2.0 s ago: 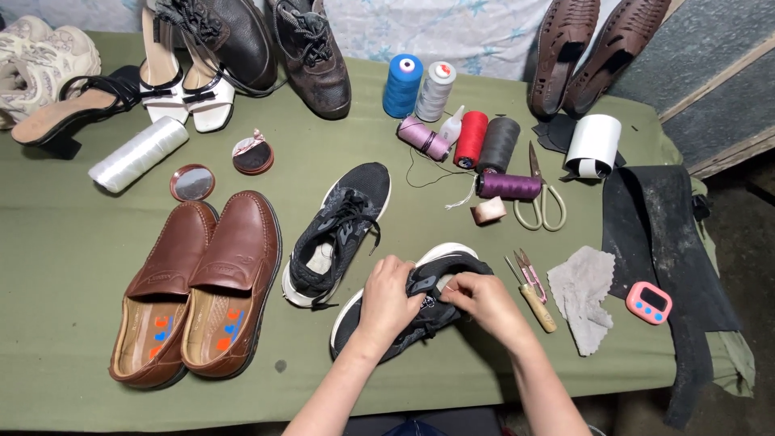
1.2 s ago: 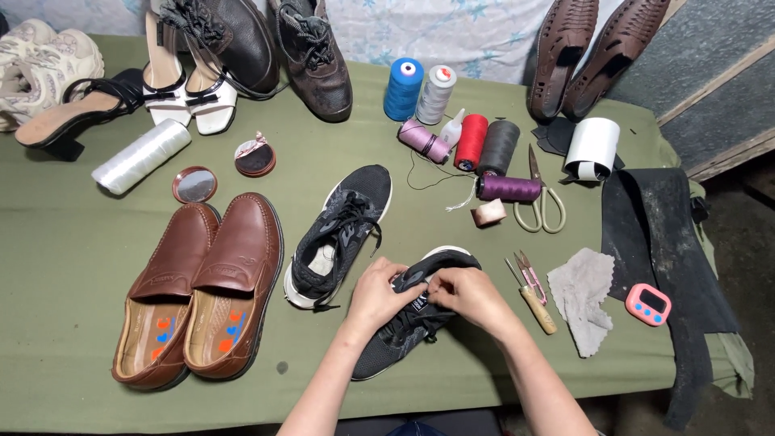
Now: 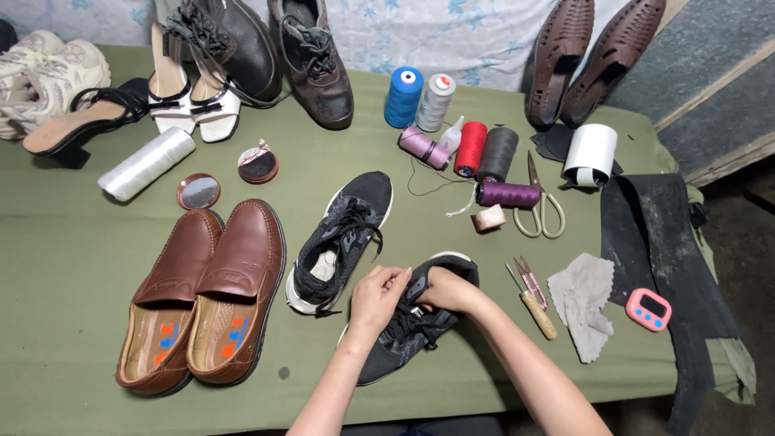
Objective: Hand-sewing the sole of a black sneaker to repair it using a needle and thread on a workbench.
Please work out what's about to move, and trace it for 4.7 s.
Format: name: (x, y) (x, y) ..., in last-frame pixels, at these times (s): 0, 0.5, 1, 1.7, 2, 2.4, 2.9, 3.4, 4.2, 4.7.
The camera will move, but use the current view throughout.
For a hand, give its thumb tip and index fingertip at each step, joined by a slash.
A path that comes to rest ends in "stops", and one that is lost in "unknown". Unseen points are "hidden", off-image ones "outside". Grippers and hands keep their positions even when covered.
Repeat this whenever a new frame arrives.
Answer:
black sneaker with white sole: (407, 316) (409, 316) (414, 322) (416, 315) (415, 316) (415, 319) (416, 318) (415, 318) (436, 337) (438, 339)
length of white thread: hidden hidden hidden (409, 259) (408, 258) (410, 259) (409, 258) (409, 259) (458, 303) (491, 332)
left hand: (411, 272)/(406, 278) (420, 276)/(409, 276) (412, 282)/(412, 274) (409, 289)/(394, 260) (408, 297)/(409, 282) (403, 287)/(406, 281) (408, 291)/(405, 282) (419, 311)/(410, 287) (426, 301)/(446, 264) (427, 289)/(427, 300)
right hand: (411, 300)/(424, 309) (410, 306)/(418, 302) (416, 314)/(417, 311) (445, 301)/(442, 297) (444, 308)/(441, 291) (442, 315)/(441, 286) (440, 316)/(443, 320) (436, 312)/(437, 300) (481, 335)/(484, 346) (503, 332)/(486, 330)

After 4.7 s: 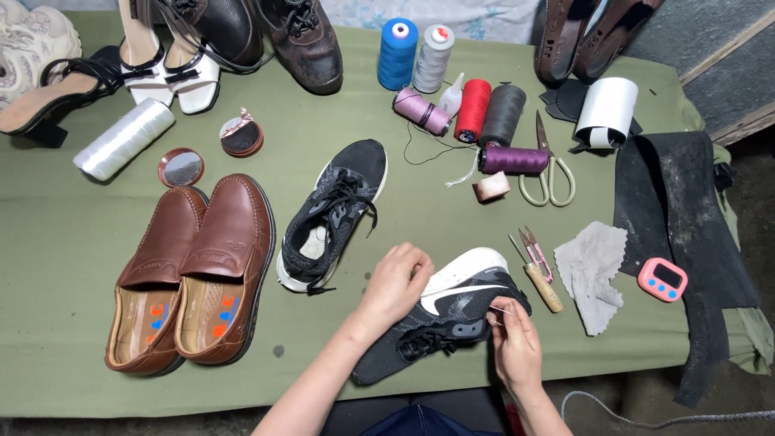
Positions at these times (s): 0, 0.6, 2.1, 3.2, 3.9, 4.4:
black sneaker with white sole: (441, 315) (435, 312) (453, 324) (452, 319) (431, 314) (442, 323)
length of white thread: (496, 308) (487, 310) (463, 286) hidden hidden hidden
left hand: (428, 265)/(429, 276) (432, 259)/(432, 270) (464, 264)/(458, 277) (447, 283)/(440, 288) (422, 274)/(422, 274) (450, 267)/(455, 254)
right hand: (509, 307)/(492, 304) (506, 295)/(503, 315) (486, 318)/(484, 335) (488, 324)/(497, 344) (477, 313)/(490, 326) (473, 332)/(479, 348)

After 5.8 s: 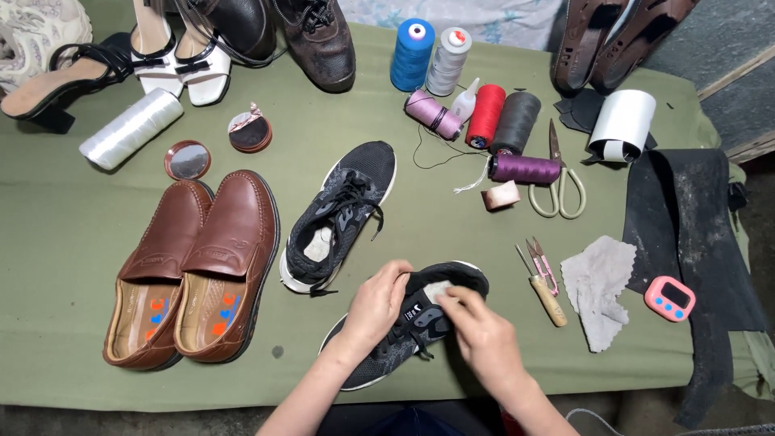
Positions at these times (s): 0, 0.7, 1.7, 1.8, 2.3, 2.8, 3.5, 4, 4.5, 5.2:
black sneaker with white sole: (407, 325) (402, 324) (404, 323) (403, 324) (406, 323) (403, 322) (430, 342) (426, 337) (415, 334) (415, 332)
length of white thread: hidden hidden hidden hidden hidden hidden hidden (465, 323) (416, 289) (474, 316)
left hand: (405, 277)/(409, 272) (413, 284)/(408, 279) (411, 281)/(413, 276) (410, 282)/(412, 275) (410, 274)/(406, 251) (414, 278)/(416, 261) (444, 383)/(428, 335) (409, 300)/(400, 307) (397, 283)/(388, 294) (428, 304)/(420, 289)
right hand: (464, 321)/(440, 297) (445, 322)/(436, 310) (438, 291)/(439, 295) (434, 297)/(430, 289) (424, 293)/(420, 294) (416, 298)/(422, 304) (471, 350)/(475, 356) (469, 335)/(471, 340) (486, 319)/(492, 322) (503, 319)/(507, 326)

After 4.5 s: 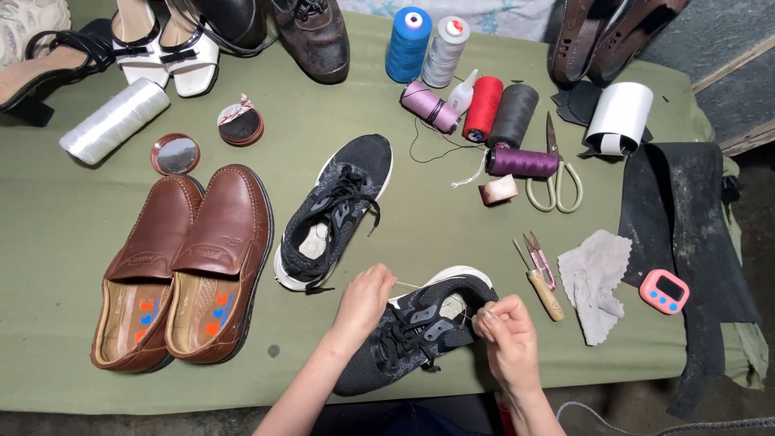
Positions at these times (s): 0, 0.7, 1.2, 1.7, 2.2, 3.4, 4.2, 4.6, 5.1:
length of white thread: (414, 286) (474, 313) (478, 325) (456, 307) hidden (474, 321) hidden hidden hidden
left hand: (395, 279)/(386, 291) (427, 301)/(418, 285) (415, 286)/(415, 280) (425, 288)/(419, 284) (426, 290)/(420, 285) (428, 285)/(395, 309) (424, 288)/(405, 303) stops
right hand: (486, 315)/(492, 319) (503, 315)/(508, 323) (508, 342)/(511, 345) (471, 312)/(465, 298) (446, 297)/(454, 307) (490, 349)/(503, 361) (521, 377)/(523, 381) (498, 390)/(486, 375) (445, 288)/(447, 294)

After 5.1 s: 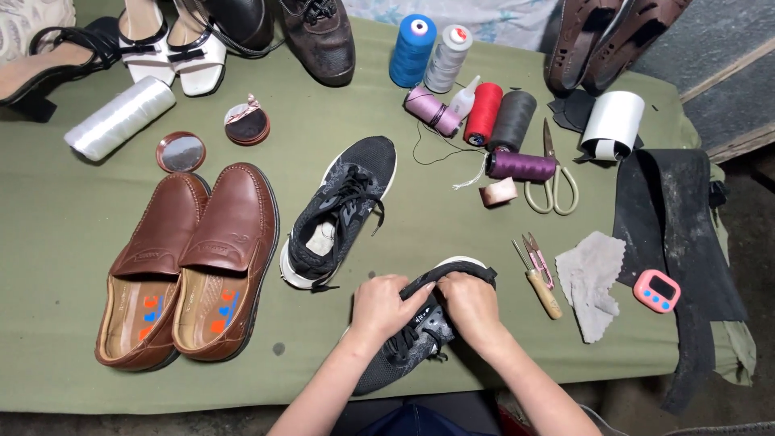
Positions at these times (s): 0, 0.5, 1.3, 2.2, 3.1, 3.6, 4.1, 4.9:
black sneaker with white sole: (419, 325) (418, 323) (422, 323) (460, 350) (416, 340) (414, 339) (427, 341) (425, 340)
wooden-handled sewing awl: (539, 286) (539, 286) (539, 286) (539, 286) (538, 281) (542, 300) (470, 324) (463, 323)
length of white thread: hidden hidden (454, 300) (444, 320) (487, 305) stops
left hand: (429, 289)/(407, 298) (427, 287)/(407, 296) (425, 278)/(404, 302) (434, 308)/(424, 333) (401, 322)/(392, 295) (400, 315)/(393, 294) (417, 311)/(415, 300) (416, 292)/(413, 282)
right hand: (445, 287)/(447, 294) (439, 290)/(446, 295) (462, 298)/(462, 316) (503, 338)/(509, 355) (549, 298)/(561, 285) (553, 312)/(546, 297) (473, 332)/(470, 314) (464, 326)/(467, 317)

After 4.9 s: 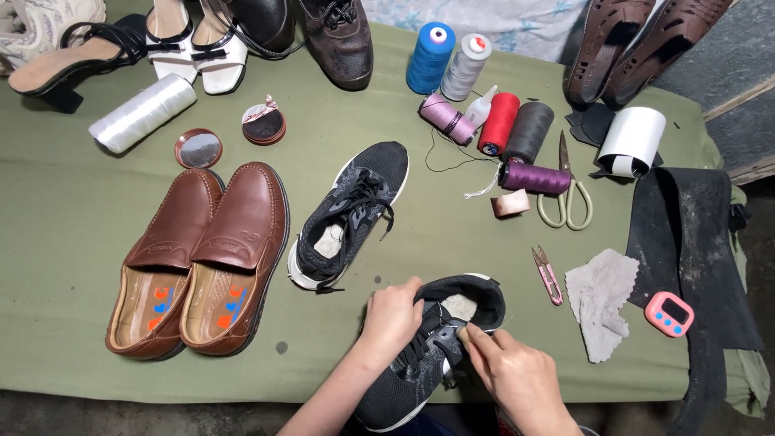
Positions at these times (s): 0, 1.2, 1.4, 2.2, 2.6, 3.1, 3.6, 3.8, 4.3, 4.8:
black sneaker with white sole: (426, 349) (430, 349) (429, 349) (435, 351) (440, 346) (436, 342) (438, 348) (440, 349) (444, 350) (437, 293)
wooden-handled sewing awl: (466, 335) (472, 335) (473, 335) (465, 339) (475, 351) (471, 343) (474, 348) (479, 352) (484, 354) (476, 309)
length of white thread: (484, 327) (484, 327) (484, 327) (484, 327) (484, 327) (484, 327) (427, 302) (429, 304) (431, 303) (432, 263)
left hand: (421, 300)/(418, 290) (424, 298)/(422, 291) (424, 297)/(422, 287) (441, 317)/(422, 305) (431, 352)/(444, 330) (430, 352)/(441, 325) (422, 299)/(421, 300) (425, 306)/(424, 310) (422, 297)/(425, 301) (424, 255)/(419, 263)
right hand: (466, 338)/(470, 329) (473, 340)/(477, 325) (477, 344)/(478, 325) (467, 349)/(472, 330) (477, 362)/(477, 340) (465, 347)/(468, 326) (471, 355)/(473, 332) (474, 358)/(477, 340) (480, 360)/(478, 345) (470, 306)/(467, 294)

